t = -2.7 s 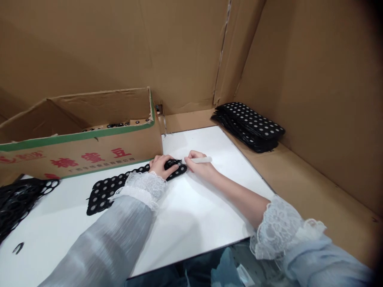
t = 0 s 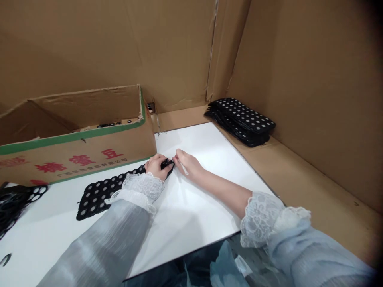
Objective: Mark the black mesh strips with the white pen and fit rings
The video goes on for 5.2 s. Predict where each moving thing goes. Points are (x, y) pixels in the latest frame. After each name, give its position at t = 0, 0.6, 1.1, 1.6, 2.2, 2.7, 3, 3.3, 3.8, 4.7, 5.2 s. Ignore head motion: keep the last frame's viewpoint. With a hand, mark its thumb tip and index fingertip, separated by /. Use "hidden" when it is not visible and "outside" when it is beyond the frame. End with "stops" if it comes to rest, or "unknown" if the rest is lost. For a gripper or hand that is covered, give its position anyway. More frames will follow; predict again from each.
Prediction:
white pen: (181, 166) (188, 163) (190, 160) (197, 151) (190, 146) stops
black perforated mesh strip: (122, 183) (122, 182) (122, 183) (121, 184) (137, 182) (148, 181) (138, 186) (152, 180) (146, 181) (145, 176) (149, 174)
left hand: (172, 165)/(169, 164) (171, 161)/(167, 163) (167, 167)/(162, 150) (166, 165)/(162, 152) (89, 177)/(89, 184) (119, 190)/(120, 182) (126, 188)/(125, 179) (121, 177)/(127, 177) (115, 181)/(126, 176) (118, 182)/(120, 180) (118, 185)/(125, 178)
right hand: (174, 159)/(175, 162) (174, 159)/(178, 162) (179, 154)/(183, 159) (198, 147)/(192, 144) (171, 173)/(170, 162) (187, 146)/(192, 127) (145, 175)/(148, 149) (120, 214)/(104, 177) (134, 195)/(135, 169) (130, 199)/(131, 171) (118, 207)/(103, 169)

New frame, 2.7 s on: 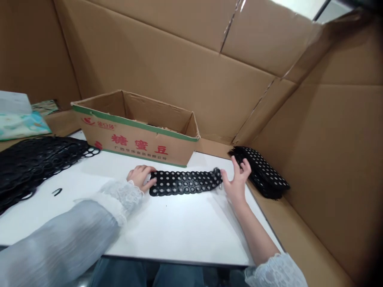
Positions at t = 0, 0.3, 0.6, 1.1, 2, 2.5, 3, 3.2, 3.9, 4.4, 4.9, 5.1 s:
black perforated mesh strip: (181, 183) (174, 183) (189, 183) (180, 182) (182, 178) (187, 178) stops
left hand: (154, 179)/(154, 173) (161, 180)/(160, 173) (160, 169)/(162, 172) (158, 170)/(164, 171) (163, 172)/(160, 171) (162, 174)/(162, 172) (160, 168)/(158, 167) (161, 171)/(161, 170) (161, 172)/(168, 169) (160, 175)/(168, 172) (159, 179)/(166, 173) (159, 181)/(165, 175)
right hand: (223, 171)/(232, 159) (192, 177)/(198, 159) (158, 197)/(162, 164) (169, 188)/(175, 168) (165, 190)/(171, 168) (152, 191)/(159, 158) (158, 188)/(168, 158) (157, 194)/(165, 162) (163, 181)/(163, 176) (161, 182)/(166, 177) (158, 187)/(163, 174) (160, 183)/(168, 170)

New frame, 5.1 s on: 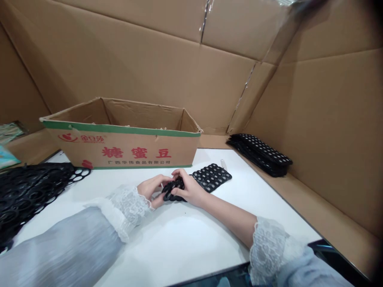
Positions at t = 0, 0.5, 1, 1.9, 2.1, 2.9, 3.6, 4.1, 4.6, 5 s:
black perforated mesh strip: (199, 179) (196, 181) (197, 177) (193, 178) (192, 178) (192, 177) (191, 176) (194, 174) stops
left hand: (167, 192)/(172, 183) (157, 177)/(155, 179) (159, 180)/(161, 180) (159, 190)/(162, 188) (156, 196)/(166, 186) (156, 191)/(160, 193) (156, 190)/(149, 198) (163, 191)/(156, 196) (157, 178)/(150, 174) (163, 188)/(172, 183)
right hand: (169, 194)/(172, 176) (167, 217)/(166, 177) (179, 185)/(171, 180) (179, 195)/(167, 182) (178, 195)/(167, 186) (179, 192)/(166, 185) (178, 192)/(167, 184) (188, 190)/(175, 176) (186, 189)/(175, 174) (183, 190)/(175, 179)

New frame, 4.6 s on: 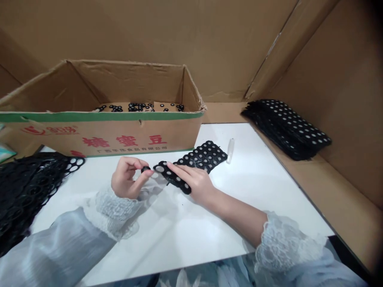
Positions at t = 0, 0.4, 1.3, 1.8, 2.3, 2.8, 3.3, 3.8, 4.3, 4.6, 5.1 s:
small bunch of black rings: (145, 169) hidden hidden hidden hidden hidden hidden hidden (154, 173) (156, 177) (159, 184)
left hand: (150, 170)/(141, 168) (155, 184)/(165, 178) (165, 187)/(164, 185) (148, 178)/(144, 177) (158, 191)/(159, 189) (171, 196)/(173, 184) (169, 195)/(169, 188) (155, 187)/(150, 185) (154, 171)/(148, 167) (169, 200)/(166, 191) (165, 191)/(164, 186)
right hand: (184, 180)/(171, 165) (180, 182)/(170, 171) (175, 189)/(169, 180) (178, 184)/(173, 180) (173, 189)/(166, 182) (178, 185)/(174, 184) (179, 190)/(173, 191) (178, 187)/(171, 187) (169, 196)/(168, 186) (173, 192)/(176, 190) (177, 190)/(173, 189)

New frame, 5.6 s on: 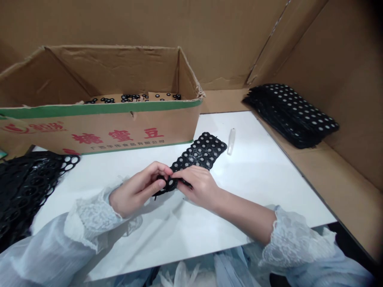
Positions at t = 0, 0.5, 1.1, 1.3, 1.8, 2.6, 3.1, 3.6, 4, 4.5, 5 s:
black perforated mesh strip: (190, 160) (190, 162) (190, 162) (189, 163) (184, 171) (187, 161) (187, 162) (187, 161) (189, 159) (190, 158) (187, 161)
small bunch of black rings: hidden hidden (145, 175) (114, 142) hidden hidden hidden (140, 160) (141, 159) (143, 158) (145, 158)
left hand: (164, 180)/(172, 174) (173, 191)/(170, 182) (155, 172)/(151, 173) (118, 145)/(118, 150) (139, 155)/(140, 168) (167, 183)/(163, 174) (168, 195)/(168, 195) (146, 158)/(138, 158) (166, 185)/(164, 177) (161, 185)/(161, 188) (153, 161)/(146, 160)
right hand: (178, 180)/(173, 179) (176, 184)/(177, 187) (174, 181)/(179, 184) (173, 187)/(177, 191) (172, 212)/(165, 195) (175, 185)/(166, 179) (177, 188)/(173, 189) (172, 185)/(172, 184) (176, 181)/(172, 182) (179, 179)/(177, 181) (176, 183)/(172, 183)

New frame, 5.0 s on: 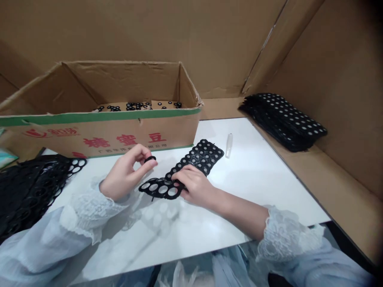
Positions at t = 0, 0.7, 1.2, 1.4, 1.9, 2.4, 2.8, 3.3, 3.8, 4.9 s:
black perforated mesh strip: (189, 163) (192, 161) (192, 161) (194, 160) (193, 161) (195, 158) (196, 156) (193, 157) (191, 160) (195, 160)
small bunch of black rings: (150, 159) hidden hidden hidden hidden (169, 182) (153, 173) (167, 179) (169, 182) (63, 117)
left hand: (157, 163)/(151, 162) (166, 194)/(161, 190) (167, 183)/(172, 177) (167, 186)/(169, 184) (170, 181)/(167, 176) (167, 182)/(166, 181) (154, 174)/(145, 177) (171, 182)/(166, 179) (169, 187)/(167, 180) (90, 126)/(57, 105)
right hand: (178, 184)/(174, 184) (184, 185)/(177, 182) (181, 184)/(177, 181) (183, 181)/(181, 180) (181, 180)/(175, 177) (186, 180)/(180, 175) (186, 170)/(178, 162) (184, 178)/(178, 170) (183, 183)/(176, 179) (179, 180)/(170, 173)

